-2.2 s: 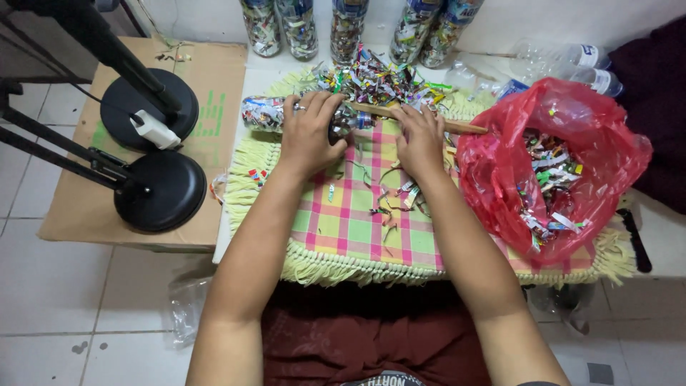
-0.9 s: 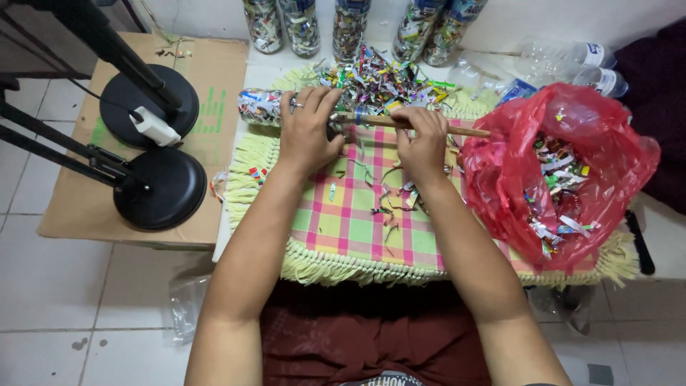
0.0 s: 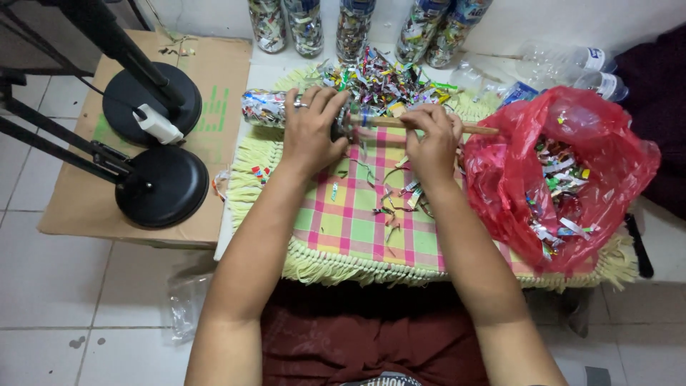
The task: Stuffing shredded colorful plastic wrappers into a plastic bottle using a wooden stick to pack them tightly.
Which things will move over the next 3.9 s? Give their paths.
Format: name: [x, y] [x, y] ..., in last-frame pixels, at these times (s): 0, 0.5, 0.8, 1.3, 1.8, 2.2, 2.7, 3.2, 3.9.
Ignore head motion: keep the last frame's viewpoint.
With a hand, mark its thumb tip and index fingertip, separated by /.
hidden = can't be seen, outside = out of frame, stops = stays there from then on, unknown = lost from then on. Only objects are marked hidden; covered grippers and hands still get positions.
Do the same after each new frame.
plastic bottle stuffed with wrappers: [300, 110] [315, 116] [297, 112] [312, 116] [297, 111] [313, 116] [314, 118] [307, 118] [293, 112]
wooden stick: [426, 125] [413, 132] [441, 118] [419, 127] [437, 121] [426, 131] [427, 130] [434, 127] [435, 124]
left hand: [341, 137]/[347, 94] [351, 143]/[361, 102] [339, 133]/[342, 88] [353, 139]/[361, 100] [340, 132]/[344, 90] [355, 139]/[364, 101] [352, 142]/[362, 101] [350, 140]/[357, 99] [339, 136]/[343, 91]
right hand: [407, 126]/[401, 120] [389, 136]/[388, 121] [419, 122]/[415, 116] [390, 131]/[388, 123] [412, 123]/[408, 121] [392, 133]/[390, 123] [403, 136]/[397, 119] [413, 137]/[399, 123] [420, 132]/[411, 120]

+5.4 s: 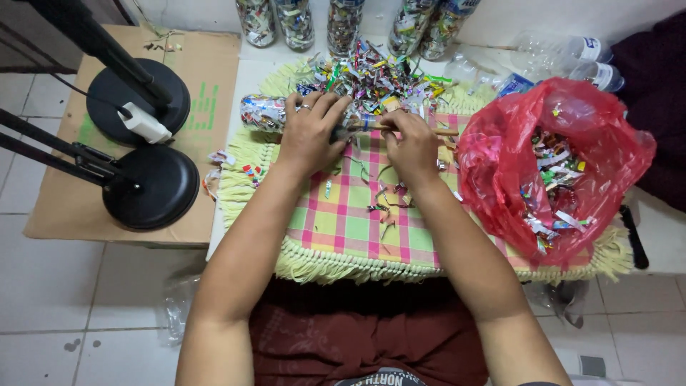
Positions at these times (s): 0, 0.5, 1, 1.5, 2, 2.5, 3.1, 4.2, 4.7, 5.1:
plastic bottle stuffed with wrappers: [300, 116] [305, 114] [296, 110] [289, 109] [293, 113] [293, 111] [295, 108] [296, 109] [294, 101] [289, 94]
wooden stick: [402, 128] [402, 125] [426, 124] [440, 117] [433, 119] stops
handful of shredded colorful wrappers: [392, 196] [392, 196] [392, 196] [392, 196] [392, 196] [392, 196] [404, 189] [384, 173] [368, 149] [379, 147]
left hand: [344, 138]/[349, 99] [346, 134]/[353, 95] [340, 131]/[343, 89] [335, 136]/[337, 94] [342, 137]/[342, 95] [344, 132]/[340, 92] [349, 129]/[341, 88] [352, 128]/[342, 88] [346, 120]/[335, 79] [337, 107]/[318, 68]
right hand: [381, 135]/[380, 126] [382, 130]/[378, 124] [388, 121]/[383, 111] [415, 117]/[412, 105] [399, 127]/[406, 121] [383, 134]/[382, 107] [407, 161]/[432, 132] [381, 235]/[394, 169] [374, 143]/[373, 113] [317, 194]/[305, 179]

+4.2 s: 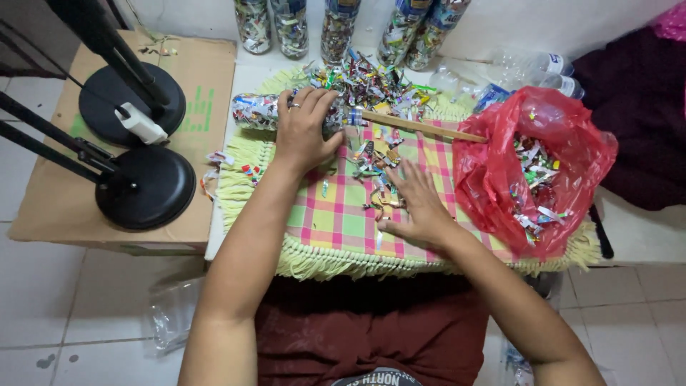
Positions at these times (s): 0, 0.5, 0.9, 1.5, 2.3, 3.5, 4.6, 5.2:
plastic bottle stuffed with wrappers: [292, 114] [290, 105] [286, 98] [279, 92] [295, 108] [298, 114] [295, 109] [293, 108]
handful of shredded colorful wrappers: [379, 172] [362, 151] [372, 149] [372, 149] [373, 150] [373, 146] [380, 145] [375, 139]
left hand: [345, 132]/[336, 94] [339, 125]/[330, 85] [331, 111]/[315, 74] [328, 100]/[301, 71] [339, 132]/[339, 90] [343, 135]/[345, 98] stops
right hand: [375, 233]/[386, 170] [366, 146]/[365, 118] [312, 195]/[299, 181] [291, 182]/[290, 172] [381, 138]/[378, 123] [367, 147]/[359, 135] [389, 179]/[382, 128] [362, 167]/[377, 117]

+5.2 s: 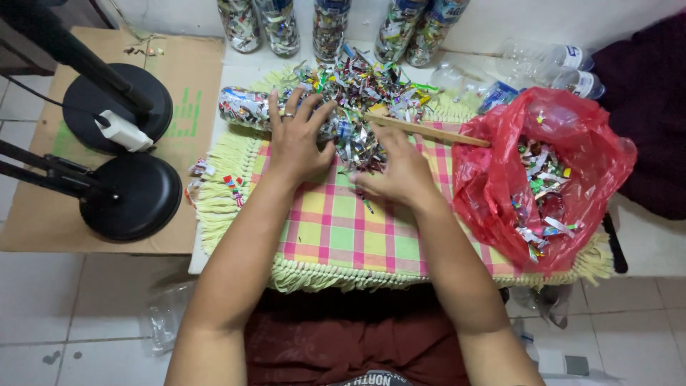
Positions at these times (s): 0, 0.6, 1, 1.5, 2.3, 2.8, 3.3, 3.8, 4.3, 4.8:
plastic bottle stuffed with wrappers: [279, 114] [280, 116] [283, 125] [283, 124] [282, 124] [291, 127] stops
left hand: [331, 142]/[336, 104] [332, 148]/[335, 111] [341, 145]/[338, 111] [342, 143]/[337, 109] [342, 142]/[334, 108] [343, 148]/[340, 113] stops
right hand: [351, 177]/[369, 123] [364, 153]/[358, 145] [360, 143]/[360, 131] [364, 139]/[356, 145] [362, 137]/[344, 132] [361, 141]/[357, 133] [361, 143]/[370, 126] [366, 139]/[362, 132] [365, 145]/[352, 141] [362, 135]/[369, 128]

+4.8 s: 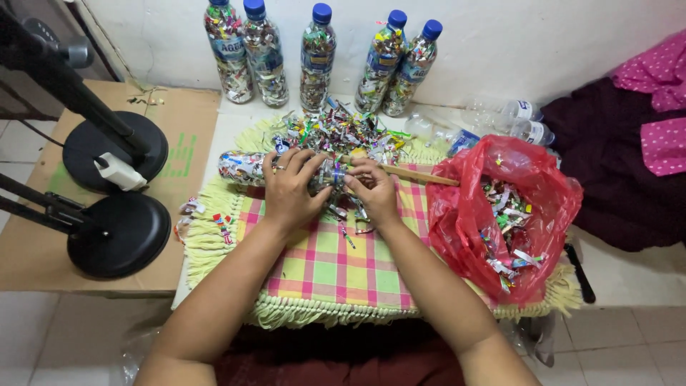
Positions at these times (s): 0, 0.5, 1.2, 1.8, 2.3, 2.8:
handful of shredded colorful wrappers: [349, 195] [344, 199] [335, 198] [337, 190] [351, 178] [348, 178]
left hand: [329, 188]/[325, 156] [330, 189]/[325, 156] [321, 181]/[315, 147] stops
right hand: [344, 177]/[350, 171] [346, 183]/[333, 177] [320, 228]/[338, 188] [327, 193]/[341, 191] [342, 176]/[342, 168] [343, 177]/[339, 169]

